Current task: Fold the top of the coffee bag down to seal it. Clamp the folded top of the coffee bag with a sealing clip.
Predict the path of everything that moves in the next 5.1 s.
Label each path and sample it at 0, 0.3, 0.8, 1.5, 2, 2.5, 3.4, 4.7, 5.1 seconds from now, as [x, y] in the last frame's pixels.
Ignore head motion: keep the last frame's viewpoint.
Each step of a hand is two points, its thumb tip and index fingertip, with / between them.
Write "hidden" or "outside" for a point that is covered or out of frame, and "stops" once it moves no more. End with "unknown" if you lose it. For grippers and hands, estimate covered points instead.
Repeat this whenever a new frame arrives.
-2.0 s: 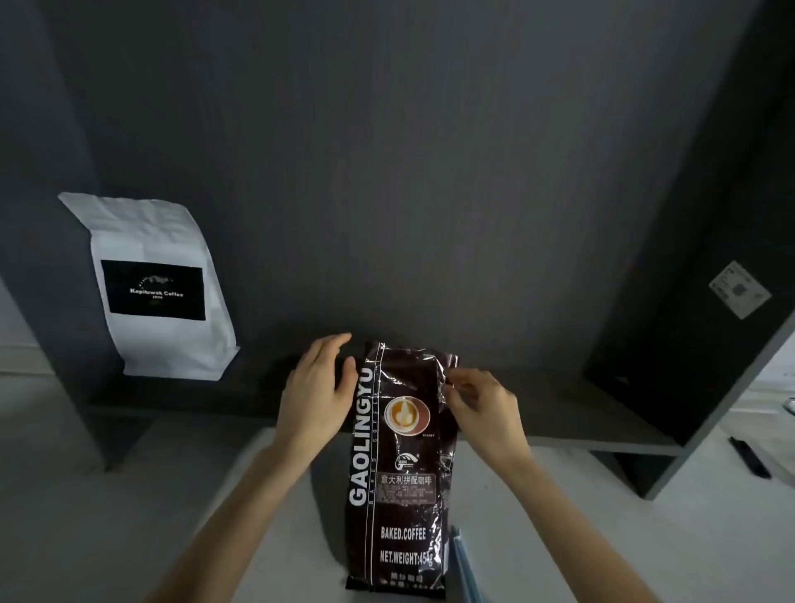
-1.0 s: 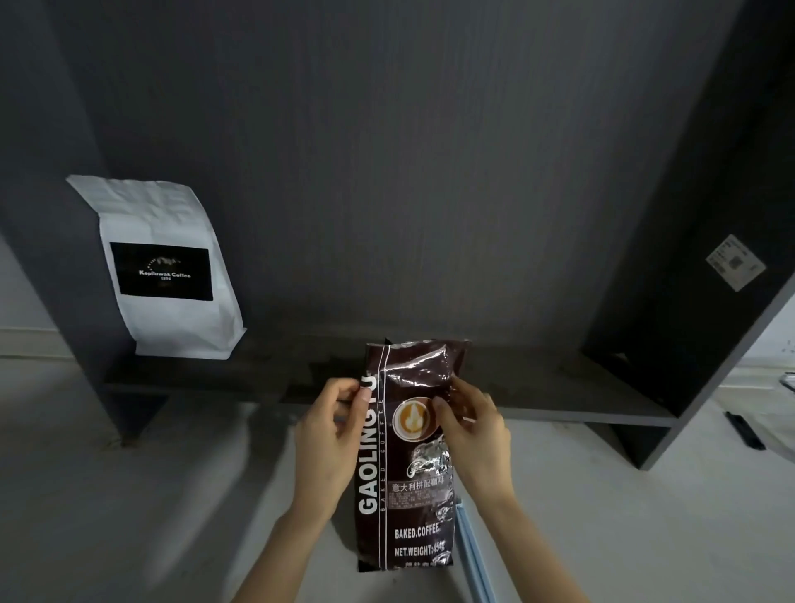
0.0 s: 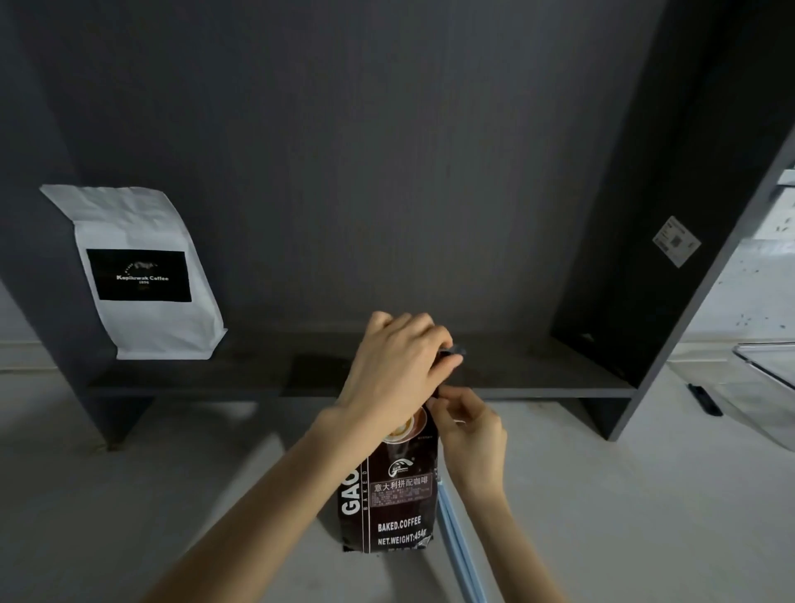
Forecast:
brown coffee bag: [391, 466] [391, 467] [393, 464] [400, 451] [400, 462] [398, 483] [396, 483] [381, 500] [380, 500]
light blue sealing clip: [460, 542] [460, 542] [460, 542] [460, 542] [460, 542] [460, 542] [460, 542] [456, 533] [452, 513]
left hand: [458, 349]/[445, 339] [449, 341]/[436, 343] [456, 336]/[437, 336] [369, 416]/[373, 391] [358, 416]/[360, 416] [339, 422]/[360, 422] [367, 460]/[372, 438] [351, 462]/[357, 447] [351, 464]/[354, 448]
right hand: [431, 398]/[429, 391] [429, 402]/[429, 393] [434, 411]/[434, 407] [446, 409]/[442, 403] [448, 417]/[452, 393] [467, 431]/[440, 426] [433, 457]/[432, 438] [443, 524]/[452, 502] [457, 518]/[454, 502]

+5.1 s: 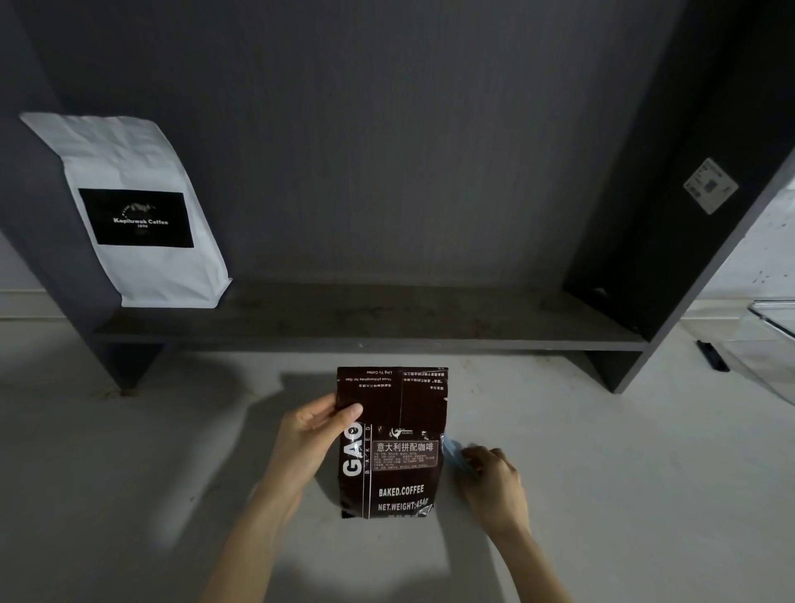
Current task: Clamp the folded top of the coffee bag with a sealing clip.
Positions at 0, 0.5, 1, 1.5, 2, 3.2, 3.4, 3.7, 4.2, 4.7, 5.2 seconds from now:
light blue sealing clip: [457, 458] [484, 363] [439, 392] [412, 403] [434, 399] [427, 394] [454, 355] [423, 374] [390, 380] [380, 383] [383, 384]
left hand: [362, 408]/[365, 393] [377, 385]/[360, 342] [381, 389]/[386, 379] [379, 378]/[395, 378] [361, 377]/[378, 375] [346, 374]/[352, 341] [356, 388]/[344, 343] [356, 406]/[367, 387] [355, 405]/[363, 388] [356, 406]/[360, 389] [352, 403]/[358, 379]
right hand: [463, 461]/[461, 447] [473, 377]/[478, 353] [434, 406]/[428, 375] [418, 412]/[409, 386] [430, 400]/[432, 372] [494, 409]/[477, 406] [506, 382]/[495, 377] [469, 383]/[463, 374] [433, 375]/[431, 356] [429, 377]/[425, 366] [431, 380]/[430, 370]

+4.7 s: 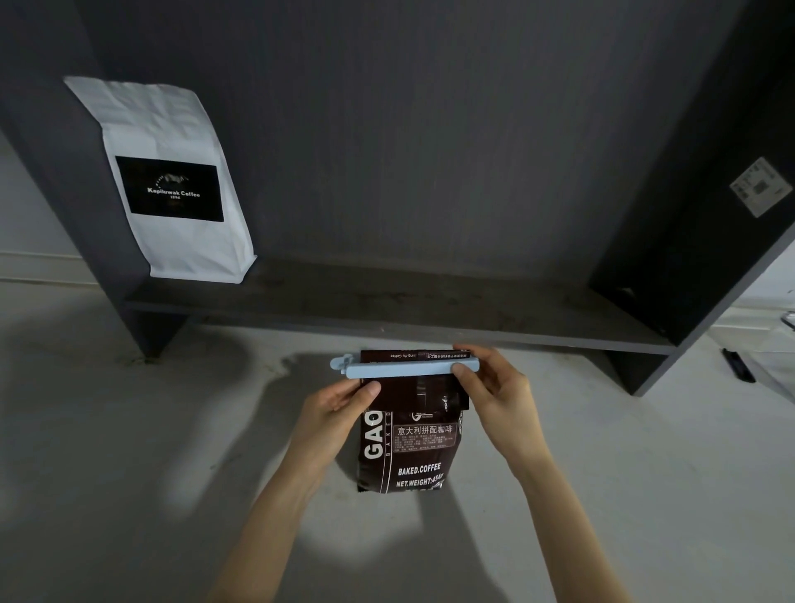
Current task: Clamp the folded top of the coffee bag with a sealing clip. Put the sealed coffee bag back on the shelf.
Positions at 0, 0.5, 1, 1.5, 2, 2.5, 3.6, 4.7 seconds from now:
brown coffee bag: [410, 421] [413, 423] [413, 424] [414, 424] [409, 414] [408, 415] [334, 233] [314, 230]
light blue sealing clip: [406, 367] [409, 368] [410, 369] [412, 368] [403, 352] [403, 354] [327, 164] [305, 168]
left hand: [378, 388]/[383, 372] [377, 385]/[383, 362] [365, 376]/[372, 357] [366, 370]/[372, 357] [387, 417]/[386, 381] [381, 430]/[388, 404] [300, 238]/[303, 220] [280, 224]/[286, 216]
right hand: [453, 365]/[451, 354] [455, 368]/[456, 358] [459, 370]/[459, 363] [460, 369]/[460, 358] [440, 413]/[447, 376] [432, 435]/[439, 402] [360, 246]/[369, 223] [334, 235]/[351, 222]

